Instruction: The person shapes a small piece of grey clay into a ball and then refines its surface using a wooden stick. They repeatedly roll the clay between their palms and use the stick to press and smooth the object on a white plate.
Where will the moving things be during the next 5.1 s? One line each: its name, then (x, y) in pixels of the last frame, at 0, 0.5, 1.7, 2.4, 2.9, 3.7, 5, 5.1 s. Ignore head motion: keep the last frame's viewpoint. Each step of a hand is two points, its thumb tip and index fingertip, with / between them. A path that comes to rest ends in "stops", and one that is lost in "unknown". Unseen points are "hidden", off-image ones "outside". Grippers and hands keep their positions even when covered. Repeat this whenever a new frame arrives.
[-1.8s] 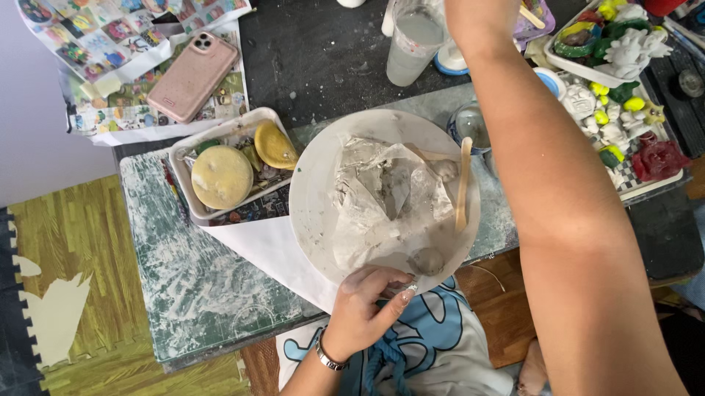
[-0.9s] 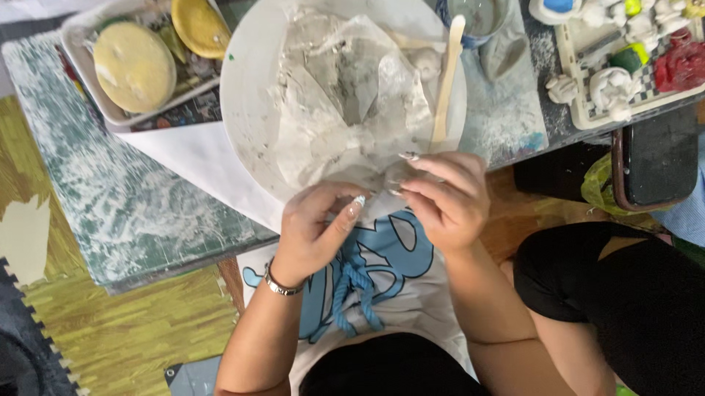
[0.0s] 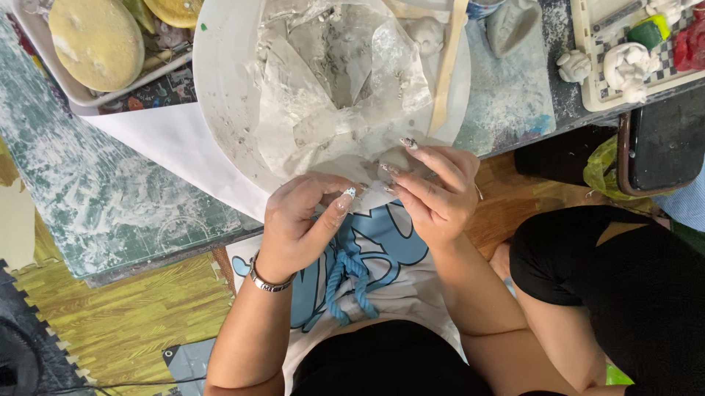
right hand: (387, 188)/(394, 174) (389, 186)/(396, 172) (382, 186)/(391, 168) (380, 178)/(395, 156) (391, 177)/(399, 156) (384, 176)/(390, 158) (380, 194)/(398, 158) (378, 189)/(398, 154)

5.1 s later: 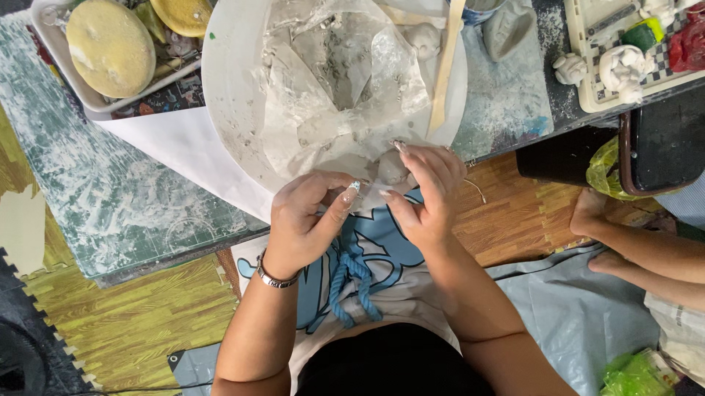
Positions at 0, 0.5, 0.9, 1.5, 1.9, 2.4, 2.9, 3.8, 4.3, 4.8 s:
left hand: (352, 191)/(351, 184) (351, 189)/(351, 184) (350, 189)/(351, 185) (329, 166)/(325, 161) (329, 164)/(326, 159) (330, 163)/(331, 158) (328, 172)/(339, 158) (284, 146)/(308, 159) (298, 155)/(309, 159) (297, 159)/(310, 166)
right hand: (385, 188)/(405, 154) (390, 181)/(408, 150) (389, 174)/(406, 150) (437, 147)/(449, 128) (412, 152)/(418, 134) (415, 148)/(417, 139) (345, 175)/(348, 164) (397, 157)/(398, 141) (412, 165)/(414, 150) (414, 177)/(407, 164)

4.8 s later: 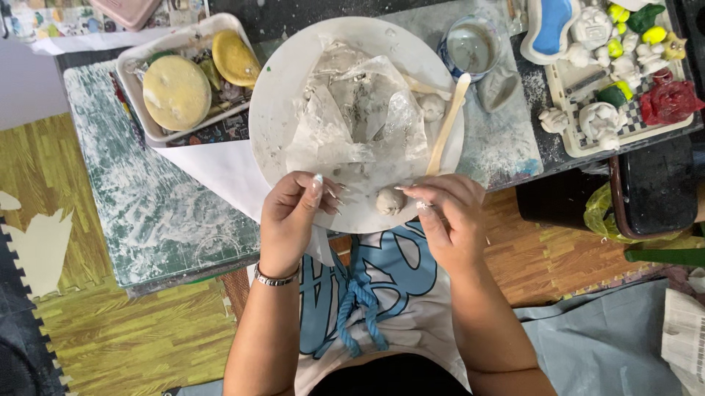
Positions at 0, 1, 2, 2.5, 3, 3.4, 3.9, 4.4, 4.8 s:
left hand: (315, 184)/(326, 191) (352, 241)/(364, 241) (367, 268)/(368, 261) (366, 267)/(376, 271) (360, 271)/(387, 260) (364, 212)/(366, 207) (360, 215)/(358, 202) (356, 212)/(357, 204) (353, 209)/(356, 202)
right hand: (416, 200)/(410, 190) (405, 237)/(403, 216) (401, 253)/(403, 233) (373, 278)/(373, 251) (381, 279)/(384, 257) (446, 164)/(448, 158) (397, 211)/(407, 204) (434, 201)/(434, 203) (443, 195)/(445, 197)

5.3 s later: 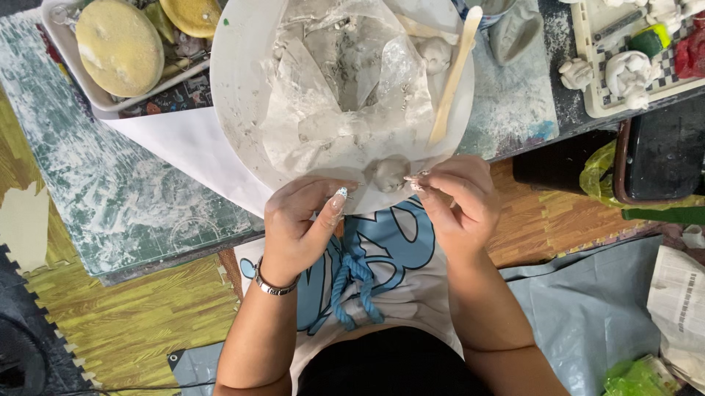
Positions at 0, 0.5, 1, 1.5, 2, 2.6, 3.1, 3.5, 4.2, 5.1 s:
left hand: (344, 194)/(347, 182) (346, 196)/(345, 184) (345, 193)/(349, 183) (346, 193)/(348, 182) (347, 193)/(349, 182) (348, 196)/(347, 183) (274, 210)/(339, 150) (231, 221)/(293, 135) (231, 228)/(295, 145) (240, 221)/(307, 146)
right hand: (415, 181)/(428, 177) (416, 183)/(421, 170) (406, 198)/(420, 189) (418, 193)/(420, 183) (411, 197)/(417, 181) (399, 205)/(409, 188) (363, 283)/(361, 251) (343, 316)/(324, 246) (365, 333)/(334, 256) (357, 337)/(332, 267)

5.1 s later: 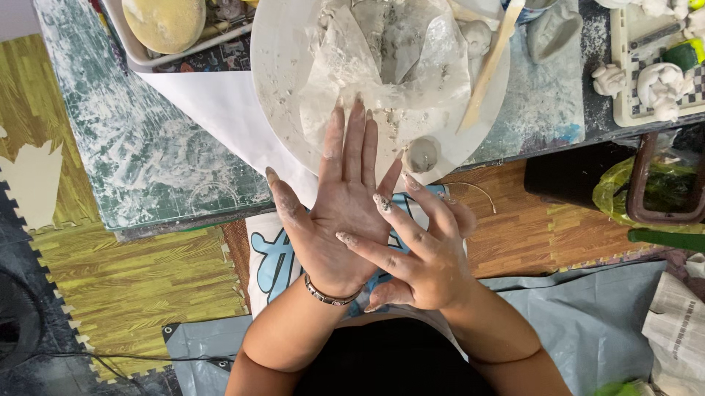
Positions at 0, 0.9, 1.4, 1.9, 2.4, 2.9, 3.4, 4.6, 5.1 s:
grey clay ball: (421, 155) (421, 155) (421, 155) (421, 155) (421, 155) (421, 155) (419, 175) stops
left hand: (269, 181)/(343, 116) (278, 231)/(353, 155) (328, 349)/(417, 271) (355, 339)/(440, 263) (383, 224)/(382, 197) (396, 193)/(388, 165) (405, 200)/(395, 168) (398, 196)/(391, 165) (394, 174)/(383, 147)
right hand: (371, 313)/(351, 243) (374, 370)/(350, 293) (394, 394)/(391, 363) (426, 356)/(434, 345) (461, 236)/(480, 227) (421, 202)/(442, 194) (417, 195)/(432, 182) (439, 188)/(453, 183) (457, 189)/(461, 187)

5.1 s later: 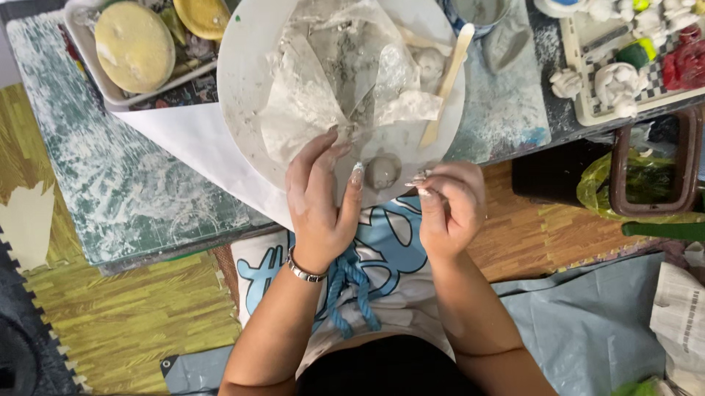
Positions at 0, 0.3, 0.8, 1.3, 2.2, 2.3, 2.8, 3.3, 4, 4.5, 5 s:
left hand: (357, 174)/(343, 148) (362, 180)/(343, 152) (356, 186)/(332, 153) (354, 187)/(326, 151) (357, 191)/(331, 157) (357, 192)/(331, 158) (354, 200)/(328, 158) (355, 201)/(326, 154) (350, 188)/(343, 148) (386, 187)/(359, 137) (372, 181)/(362, 139)
right hand: (419, 184)/(423, 182) (392, 188)/(407, 181) (383, 191)/(394, 179) (384, 197)/(390, 179) (365, 242)/(408, 214) (366, 242)/(406, 213) (368, 240)/(411, 208) (369, 235)/(412, 197) (371, 224)/(402, 184) (386, 219)/(430, 189) (364, 231)/(400, 179)

